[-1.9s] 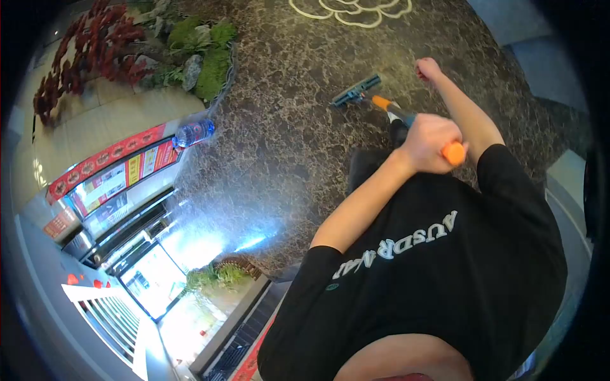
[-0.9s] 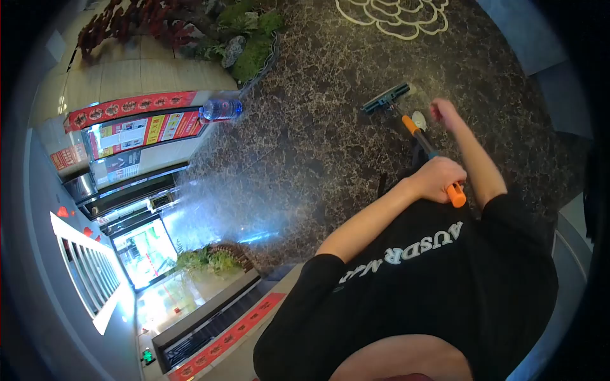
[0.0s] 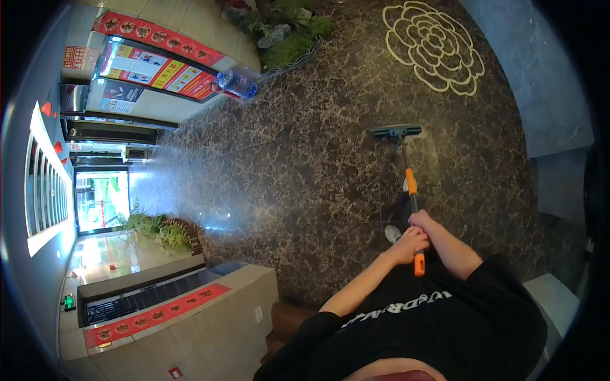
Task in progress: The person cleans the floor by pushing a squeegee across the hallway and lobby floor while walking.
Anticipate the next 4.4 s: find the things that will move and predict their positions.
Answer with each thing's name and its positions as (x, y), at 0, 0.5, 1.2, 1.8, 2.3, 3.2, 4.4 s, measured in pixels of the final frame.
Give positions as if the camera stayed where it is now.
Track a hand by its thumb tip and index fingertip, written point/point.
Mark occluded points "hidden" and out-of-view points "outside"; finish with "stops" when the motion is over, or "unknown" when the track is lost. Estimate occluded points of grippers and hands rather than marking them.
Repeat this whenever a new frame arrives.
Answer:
floor squeegee with teal head and orange-trimmed handle: (411, 180) (420, 182) (419, 218) (430, 244) (434, 242) (406, 181) (408, 72)
left hand: (421, 251)/(426, 248) (429, 254)/(434, 251) (418, 288)/(423, 284) (427, 296)/(425, 290) (427, 294)/(424, 295) (398, 252)/(397, 254) (417, 129)/(416, 133)
right hand: (409, 219)/(411, 222) (415, 221)/(418, 223) (412, 253)/(410, 255) (421, 283)/(419, 287) (474, 291)/(471, 294) (453, 265)/(450, 271) (476, 121)/(474, 124)

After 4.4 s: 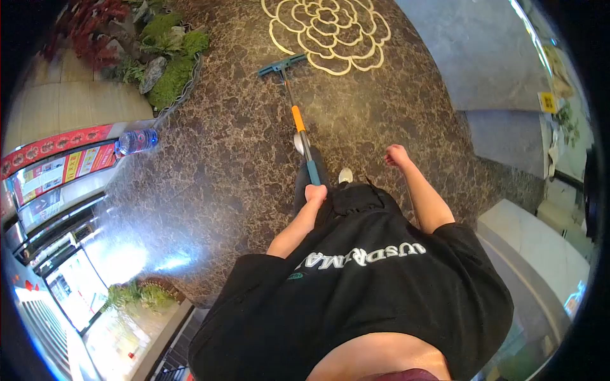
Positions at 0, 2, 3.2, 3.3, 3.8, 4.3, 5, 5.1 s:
floor squeegee with teal head and orange-trimmed handle: (297, 119) outside outside outside outside hidden hidden hidden
left hand: (321, 190)/(322, 194) outside outside outside outside outside unknown
right hand: (388, 150)/(385, 152) outside outside outside outside unknown

